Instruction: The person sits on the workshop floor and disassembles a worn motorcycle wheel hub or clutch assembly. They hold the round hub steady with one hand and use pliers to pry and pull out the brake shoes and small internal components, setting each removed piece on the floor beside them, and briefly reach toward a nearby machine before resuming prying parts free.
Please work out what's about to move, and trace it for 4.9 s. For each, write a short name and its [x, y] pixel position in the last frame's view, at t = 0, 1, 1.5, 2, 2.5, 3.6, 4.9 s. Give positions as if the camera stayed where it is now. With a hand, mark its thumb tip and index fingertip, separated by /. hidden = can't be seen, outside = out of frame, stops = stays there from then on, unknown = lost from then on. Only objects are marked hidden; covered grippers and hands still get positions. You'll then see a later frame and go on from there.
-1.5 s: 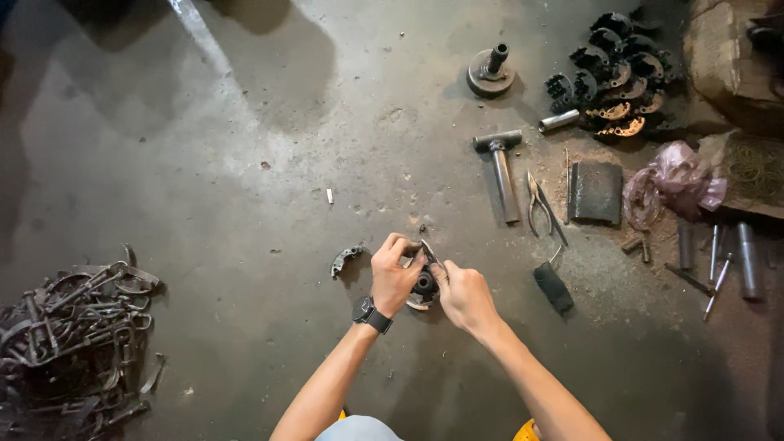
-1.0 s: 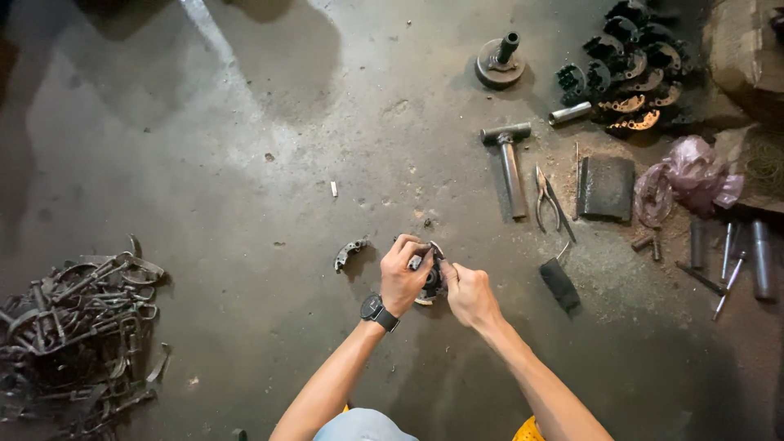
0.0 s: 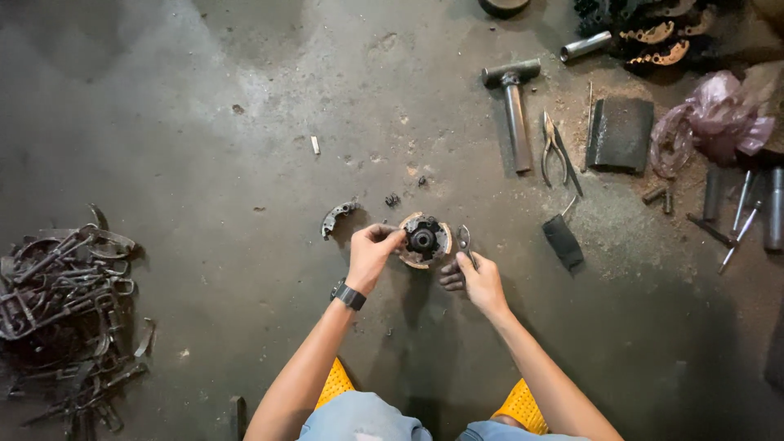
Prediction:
round clutch assembly: [423, 241] [443, 243] [441, 236] [441, 226] stops
dark slip-joint pliers: [466, 246] [496, 242] [466, 263] [469, 242] [470, 235] [468, 232] [468, 226]
left hand: [400, 234]/[399, 233] [441, 217]/[436, 213] [443, 215]/[437, 213] [442, 220]/[445, 209] stops
right hand: [461, 254]/[453, 265] [492, 251]/[488, 260] [468, 273]/[468, 283] [473, 228]/[466, 240] [468, 220]/[466, 236] [466, 218]/[468, 234] [465, 220]/[475, 235]

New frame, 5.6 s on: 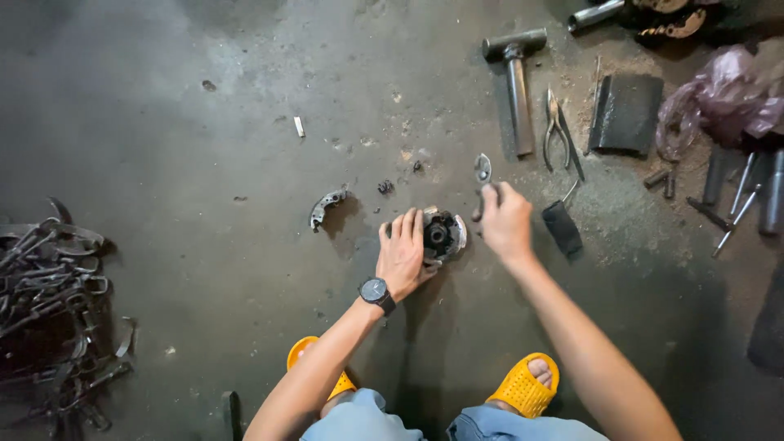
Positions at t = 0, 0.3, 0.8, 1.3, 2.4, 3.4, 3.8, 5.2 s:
round clutch assembly: [439, 235] [433, 251] [447, 252] [447, 252] [447, 252] [447, 252] [447, 224] [447, 232]
dark slip-joint pliers: [484, 179] [450, 228] [551, 216] [466, 248] [445, 268] [458, 245] [473, 253] [493, 244]
small dark spring clip: [382, 189] [382, 189] [394, 201] [407, 216] [427, 253] hidden hidden hidden
left hand: [442, 267]/[419, 209] [425, 264]/[418, 219] [397, 214]/[396, 207] [402, 224]/[409, 213] [429, 264]/[436, 254] [417, 247]/[416, 238] [438, 239]/[433, 233] [394, 202]/[392, 193]
right hand: [476, 200]/[477, 212] [461, 215]/[466, 224] [516, 235]/[517, 230] [471, 255]/[464, 263] [443, 282]/[449, 290] [452, 253]/[439, 250] [469, 258]/[458, 261] [474, 259]/[470, 256]

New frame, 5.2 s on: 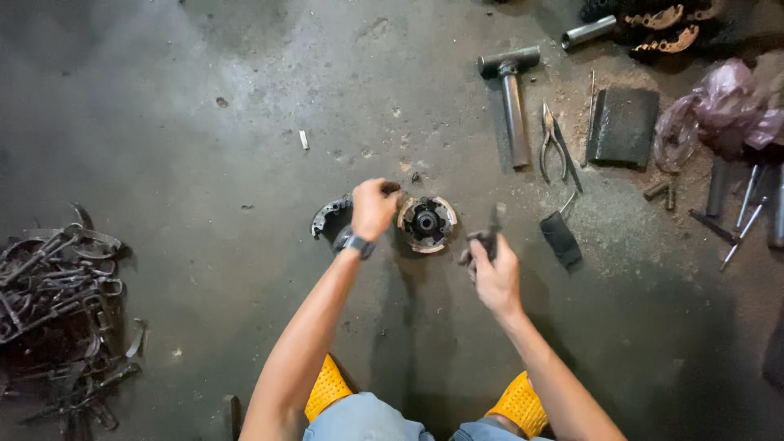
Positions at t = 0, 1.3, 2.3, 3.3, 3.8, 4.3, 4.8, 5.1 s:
round clutch assembly: [426, 224] [426, 224] [426, 224] [437, 203] [447, 203] stops
dark slip-joint pliers: [492, 230] [444, 250] [457, 247] [459, 190] [475, 257] [451, 248] [448, 251] [446, 253]
small dark spring clip: [415, 178] [415, 178] [415, 178] [415, 178] [420, 171] [438, 219] hidden hidden
left hand: [398, 194]/[397, 185] [432, 246]/[436, 236] [423, 223]/[423, 222] [425, 245]/[400, 223] [418, 185]/[416, 173] [424, 226]/[429, 211] [432, 246]/[440, 234] [434, 248]/[440, 237]
right hand: [473, 244]/[470, 242] [440, 263]/[450, 272] [456, 250]/[445, 260] [458, 203]/[463, 202] [467, 260]/[464, 260] [453, 258]/[446, 262] [448, 262]/[452, 268] [441, 268]/[453, 269]

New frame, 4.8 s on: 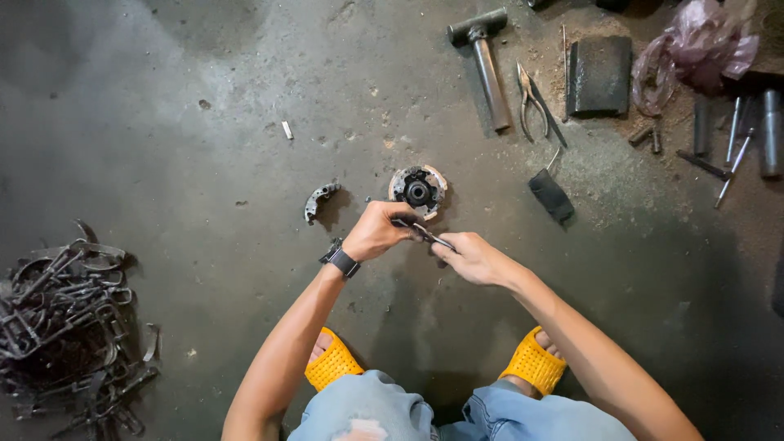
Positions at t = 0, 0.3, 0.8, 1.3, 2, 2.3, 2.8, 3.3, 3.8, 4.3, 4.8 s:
round clutch assembly: [418, 192] [418, 192] [418, 192] [418, 192] [418, 192] [411, 194] [404, 190] [415, 205] [415, 205] [415, 221] [420, 232]
dark slip-joint pliers: [432, 239] [430, 241] [431, 241] [453, 216] [451, 217] [458, 212] [447, 204] [467, 208] stops
thin metal pick rod: [565, 69] [565, 69] [565, 69] [565, 69] [565, 69] [565, 69] [565, 69] [577, 55] [576, 54] [553, 195] [421, 227]
left hand: [416, 236]/[423, 223] [418, 237]/[423, 226] [419, 236]/[424, 227] [421, 233]/[424, 220] [430, 247]/[430, 236] [426, 221]/[417, 218] [418, 213]/[417, 211] [385, 230]/[376, 208] [397, 237]/[386, 213] [425, 254]/[399, 196] [414, 259]/[390, 211]
right hand: [434, 250]/[439, 255] [428, 257]/[441, 257] [430, 254]/[438, 261] [438, 233]/[436, 224] [445, 225]/[439, 231] [448, 220]/[440, 220] [443, 214]/[448, 214] [560, 97]/[565, 99] [562, 85]/[565, 92] [570, 200]/[568, 181] [453, 226]/[462, 223]

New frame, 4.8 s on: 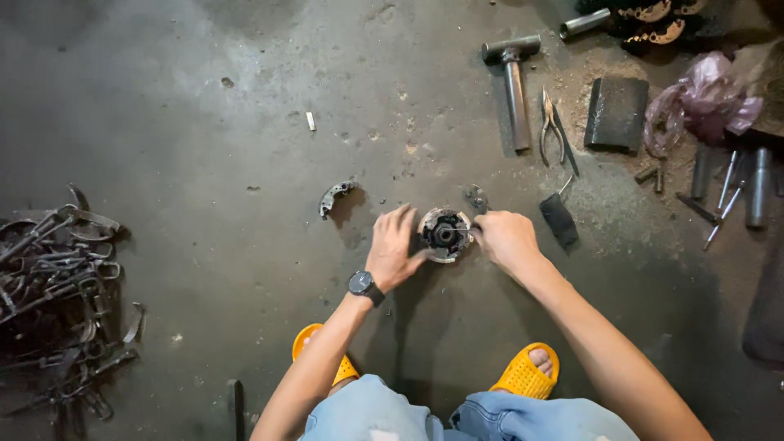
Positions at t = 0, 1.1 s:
thin metal pick rod: [463, 229] [439, 243]
left hand: [429, 260]/[413, 210] [432, 236]/[423, 217]
right hand: [471, 232]/[479, 231] [459, 250]/[456, 249]

